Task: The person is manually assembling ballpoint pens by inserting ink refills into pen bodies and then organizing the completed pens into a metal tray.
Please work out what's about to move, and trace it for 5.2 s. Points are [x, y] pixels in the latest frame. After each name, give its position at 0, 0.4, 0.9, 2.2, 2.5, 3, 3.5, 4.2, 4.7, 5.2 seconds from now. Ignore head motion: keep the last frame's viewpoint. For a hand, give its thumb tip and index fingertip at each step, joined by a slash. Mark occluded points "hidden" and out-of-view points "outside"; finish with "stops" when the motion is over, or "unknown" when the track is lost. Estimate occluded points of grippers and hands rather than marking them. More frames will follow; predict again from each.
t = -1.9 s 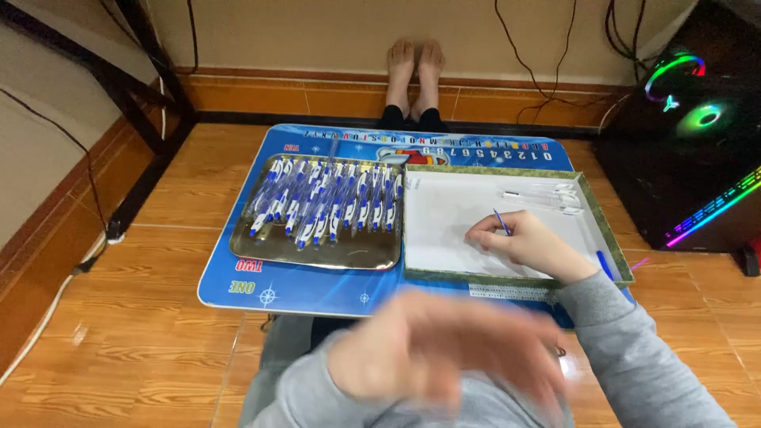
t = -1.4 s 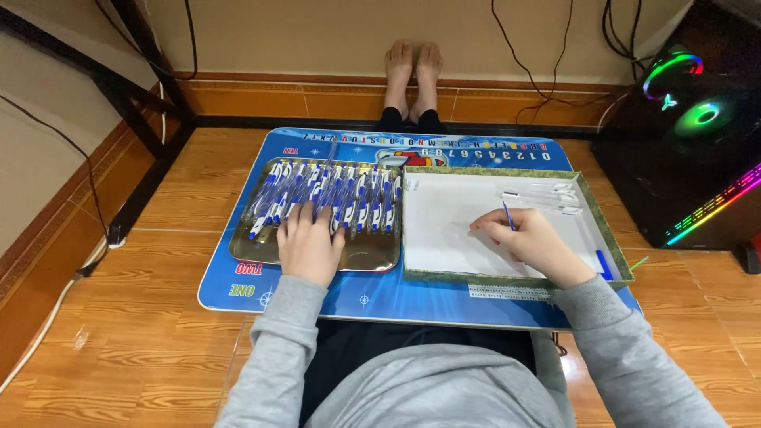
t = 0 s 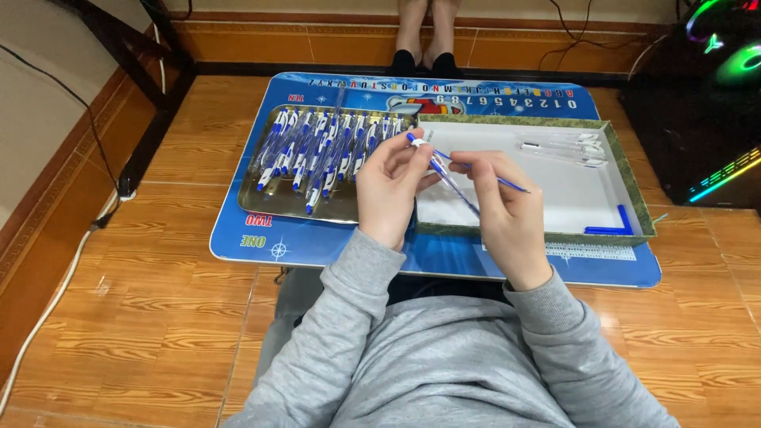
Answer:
thin blue ink refill: [482, 171] [484, 175] [475, 183] [508, 155] [513, 174] [604, 148] [614, 186] [614, 183] [554, 170] [583, 111]
clear pen with white clip: [442, 175] [441, 174] [433, 169] [446, 170] [457, 178] [467, 210] [428, 184] [406, 139] [469, 151] [526, 106]
blue pen plunger: [411, 138] [409, 137] [404, 136] [449, 130] [483, 150] [563, 148] [604, 218] [606, 221] hidden hidden
left hand: [430, 148]/[421, 132] [428, 146]/[416, 131] [422, 145]/[411, 129] [458, 166]/[446, 151] [472, 187]/[459, 166] [476, 202]/[483, 190] [425, 165]/[428, 149] [398, 123]/[375, 95] [425, 139]/[423, 129] [459, 164]/[468, 159]
right hand: [477, 159]/[448, 155] [481, 163]/[451, 164] [473, 170]/[447, 172] [530, 142]/[503, 136] [494, 164]/[478, 152] [587, 129]/[569, 136] [599, 208]/[597, 199] [589, 199]/[609, 200] [519, 185]/[498, 155] [536, 102]/[531, 91]

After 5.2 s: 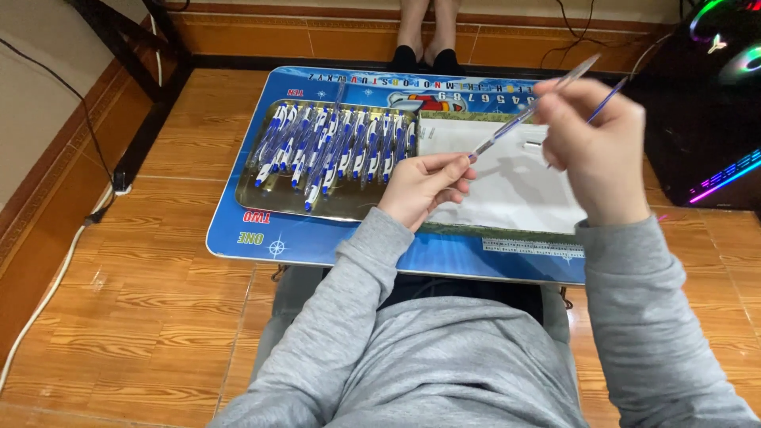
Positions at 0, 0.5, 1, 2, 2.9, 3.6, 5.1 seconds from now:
thin blue ink refill: [594, 113] [584, 129] [579, 138] [553, 114] [458, 144] [475, 133] [475, 199]
clear pen with white clip: [535, 107] [566, 100] [562, 141] hidden hidden hidden hidden
blue ink refill with metal tip: [502, 133] [490, 120] [488, 120] [484, 133] [444, 111] [427, 104] [460, 227]
left hand: [464, 165]/[472, 159] [452, 156]/[463, 153] [451, 156]/[463, 153] [457, 161]/[462, 155] [432, 149]/[438, 147] [427, 148]/[431, 147] [349, 160]/[342, 146]
right hand: [546, 103]/[541, 91] [564, 97]/[570, 81] [578, 148]/[570, 138] [517, 103]/[498, 99] [432, 146]/[436, 149] [447, 113]/[429, 115] [465, 223]/[462, 225]

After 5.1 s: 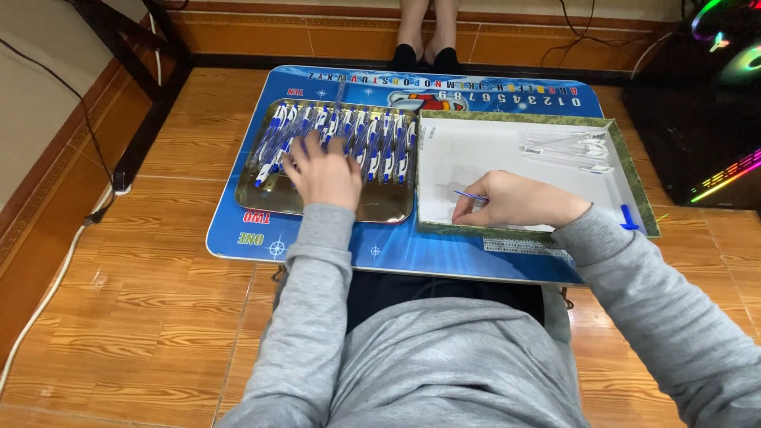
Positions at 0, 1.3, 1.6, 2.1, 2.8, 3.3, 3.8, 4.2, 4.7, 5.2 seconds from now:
thin blue ink refill: [473, 197] [475, 180] [479, 173] [498, 159] [493, 136] [478, 132] [478, 139] [504, 124] [509, 120] [602, 99]
clear pen with white clip: hidden [307, 145] [318, 122] [425, 134] [445, 155] [435, 156] [431, 148] [448, 156] [452, 153] [459, 183]
blue pen plunger: hidden hidden hidden [471, 153] [463, 124] [399, 109] [398, 110] [430, 109] [478, 127] [540, 113]
left hand: [347, 159]/[341, 145] [314, 161]/[312, 146] [307, 131]/[307, 109] [399, 116]/[399, 100] [434, 146]/[445, 146] [417, 131]/[418, 130] [421, 133]/[417, 129] [451, 142]/[445, 133] [466, 155]/[459, 142] [468, 164]/[484, 161]
right hand: [463, 222]/[461, 224] [448, 185]/[447, 203] [457, 177]/[446, 188] [477, 140]/[464, 161] [464, 140]/[462, 145] [477, 122]/[454, 131] [473, 132]/[452, 143] [498, 116]/[469, 128] [485, 118]/[463, 114] [562, 87]/[540, 87]

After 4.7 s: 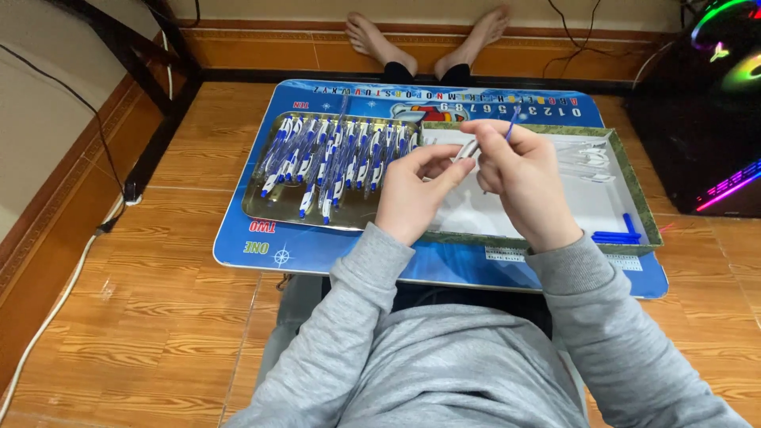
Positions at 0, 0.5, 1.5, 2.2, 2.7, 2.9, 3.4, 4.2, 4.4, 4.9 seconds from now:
thin blue ink refill: [509, 131] [599, 110] [596, 206] [534, 161] [558, 98] [673, 18] [555, 140] [581, 148] [584, 147] [575, 162]
clear pen with white clip: [454, 163] [462, 192] [434, 190] [491, 166] [528, 70] [586, 29] [564, 145] [563, 153] [565, 157] hidden
blue pen plunger: [479, 138] [539, 123] [604, 236] hidden hidden hidden hidden hidden hidden hidden
blue ink refill with metal tip: hidden hidden hidden hidden [478, 131] [469, 114] [452, 101] [454, 102] stops
left hand: [468, 165]/[461, 152] [470, 173]/[486, 170] [438, 164]/[443, 132] [437, 154]/[444, 151] [447, 165]/[459, 163] [431, 162]/[444, 159] [422, 153]/[431, 150] stops
right hand: [486, 129]/[465, 125] [560, 99]/[538, 99] [585, 232]/[586, 224] [487, 182]/[474, 149] [503, 93]/[496, 90] outside/[612, 23] [550, 150]/[551, 137] [577, 158]/[579, 149] [576, 164]/[581, 143] [562, 177]/[574, 169]

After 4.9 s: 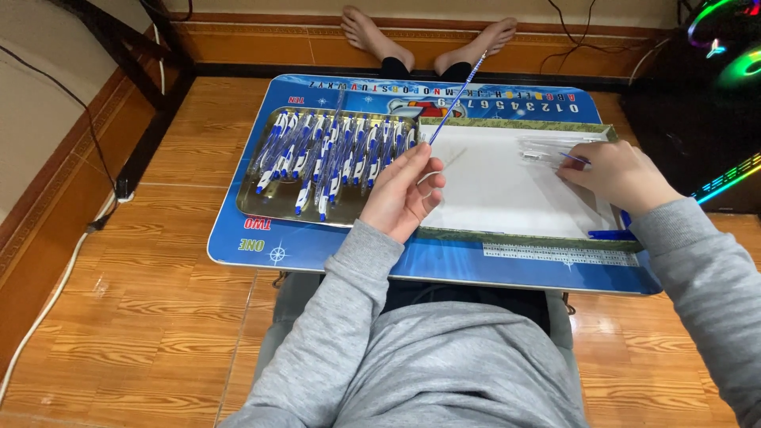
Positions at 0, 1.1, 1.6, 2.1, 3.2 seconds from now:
thin blue ink refill: [574, 158] [479, 150] [458, 144] [450, 147] [477, 190]
blue ink refill with metal tip: [458, 99] [485, 123] [488, 126] [471, 120] [456, 211]
left hand: [422, 150]/[432, 149] [460, 172]/[462, 172] [464, 175]/[465, 175] [455, 168]/[458, 171] [427, 151]/[426, 166]
right hand: [561, 173]/[574, 165] [450, 153]/[458, 166] [434, 147]/[432, 155] [429, 155]/[422, 152] [467, 217]/[467, 214]

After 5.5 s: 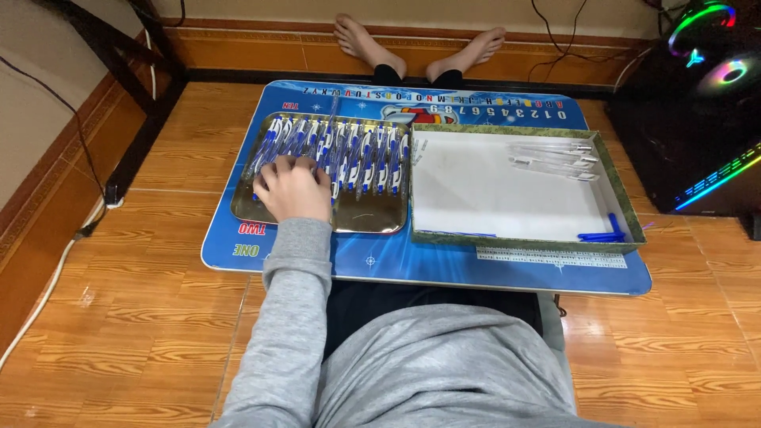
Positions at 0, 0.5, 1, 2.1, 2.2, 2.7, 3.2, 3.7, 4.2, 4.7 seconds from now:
thin blue ink refill: hidden hidden hidden [474, 130] [473, 133] [472, 135] [472, 127] [500, 118] [588, 100] [576, 191]
clear pen with white clip: hidden hidden [300, 149] [433, 142] [432, 138] [424, 137] [446, 141] [442, 137] [464, 162] [435, 160]
blue pen plunger: hidden hidden hidden [413, 94] [405, 95] [407, 93] [456, 99] [465, 109] [545, 110] [569, 199]
left hand: [318, 173]/[311, 168] [324, 170]/[313, 168] [310, 156]/[306, 150] [432, 118]/[419, 118] [429, 118]/[415, 119] [427, 119]/[413, 117] [458, 133]/[446, 121] [454, 142]/[442, 130] [470, 165]/[471, 157] [438, 139]/[444, 136]

